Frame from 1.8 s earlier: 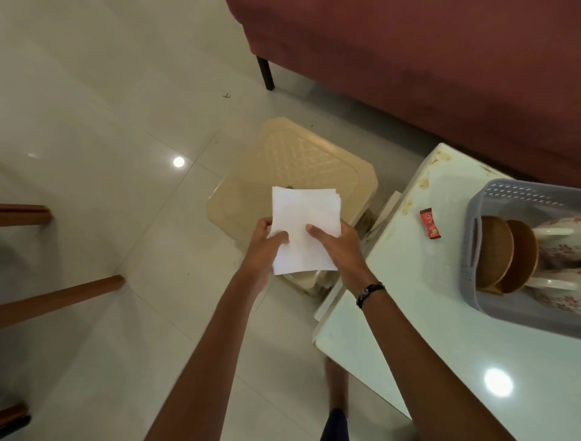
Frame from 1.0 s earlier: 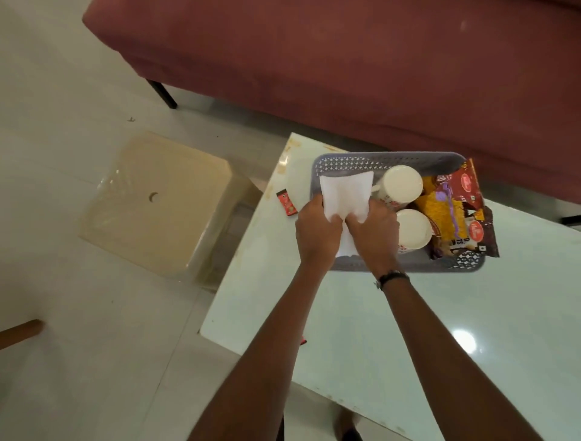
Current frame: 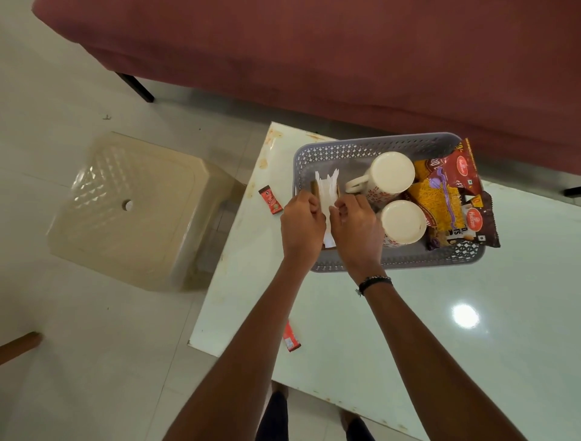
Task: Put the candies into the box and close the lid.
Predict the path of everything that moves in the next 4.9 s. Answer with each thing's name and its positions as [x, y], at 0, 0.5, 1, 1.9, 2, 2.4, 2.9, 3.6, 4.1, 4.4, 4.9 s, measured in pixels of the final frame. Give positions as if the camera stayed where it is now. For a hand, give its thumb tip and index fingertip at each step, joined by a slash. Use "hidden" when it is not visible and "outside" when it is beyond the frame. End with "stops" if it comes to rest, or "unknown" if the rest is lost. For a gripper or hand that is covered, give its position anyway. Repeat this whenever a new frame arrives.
stack of white tissues: [327, 205] [419, 301] stops
gray perforated plastic tray: [389, 203] [378, 206] [376, 206] [470, 312] [471, 319] [458, 313] [467, 310] [483, 317] stops
left hand: [318, 204]/[317, 202] [298, 208]/[284, 203] [297, 201]/[300, 201] [384, 280]/[394, 284] [386, 284]/[395, 286] [372, 276]/[375, 275] [380, 271]/[383, 272] [399, 290]/[391, 273] outside outside outside
right hand: [336, 206]/[339, 206] [508, 192]/[493, 197] [478, 186]/[470, 196] outside outside outside outside/[572, 339] outside outside outside outside

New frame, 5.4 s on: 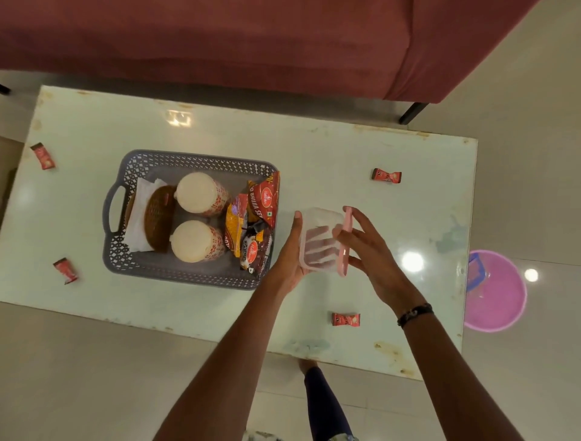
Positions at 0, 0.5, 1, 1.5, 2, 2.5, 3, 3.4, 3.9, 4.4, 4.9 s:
clear plastic box: [320, 240] [308, 235] [313, 233] stops
pink plastic lid: [346, 241] [372, 251] [374, 243] stops
red wrapped candy: [43, 155] [43, 155] [43, 155] [43, 155] [43, 155] [43, 155] [43, 155] [43, 155] [46, 168] [99, 233] [329, 252]
red wrapped candy: [65, 270] [65, 270] [65, 270] [65, 270] [65, 270] [65, 270] [65, 270] [71, 262] [68, 262] [79, 257] [293, 236]
red wrapped candy: [387, 175] [387, 175] [387, 175] [387, 175] [381, 175] [313, 226] hidden hidden hidden hidden hidden
red wrapped candy: [346, 319] [346, 319] [346, 319] [339, 290] [313, 235] [313, 235] hidden hidden hidden hidden hidden
left hand: [299, 216]/[326, 230] [313, 228]/[308, 223] [314, 249]/[297, 235] [323, 291]/[318, 275] [302, 246]/[301, 229] [299, 248]/[298, 229] [63, 265]/[61, 264] [70, 260]/[68, 264] [68, 261]/[67, 263] [75, 249]/[75, 249] [291, 236]/[288, 238]
right hand: [334, 231]/[343, 206] [384, 242]/[374, 228] [393, 263]/[406, 250] [337, 295]/[338, 286] [387, 185]/[376, 165] [316, 223]/[324, 199] [100, 196]/[92, 183] [32, 213]/[25, 205] [50, 179]/[42, 168] [95, 235]/[93, 226] [329, 254]/[328, 247]

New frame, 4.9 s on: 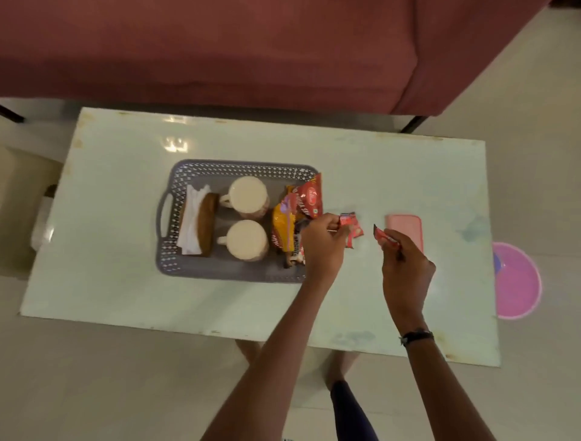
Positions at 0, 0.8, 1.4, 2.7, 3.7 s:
clear plastic box: [346, 231] [346, 231] [350, 227] [357, 233] [335, 236]
pink plastic lid: [406, 234] [406, 234] [382, 228] [362, 227] [338, 233]
left hand: [349, 223]/[345, 227] [341, 238]/[333, 220] [346, 239]/[340, 218] [350, 235]/[345, 229] [360, 285]/[358, 252]
right hand: [386, 238]/[383, 232] [385, 244]/[425, 226] [386, 225]/[391, 215] [372, 230]/[376, 225] [355, 238]/[363, 224]

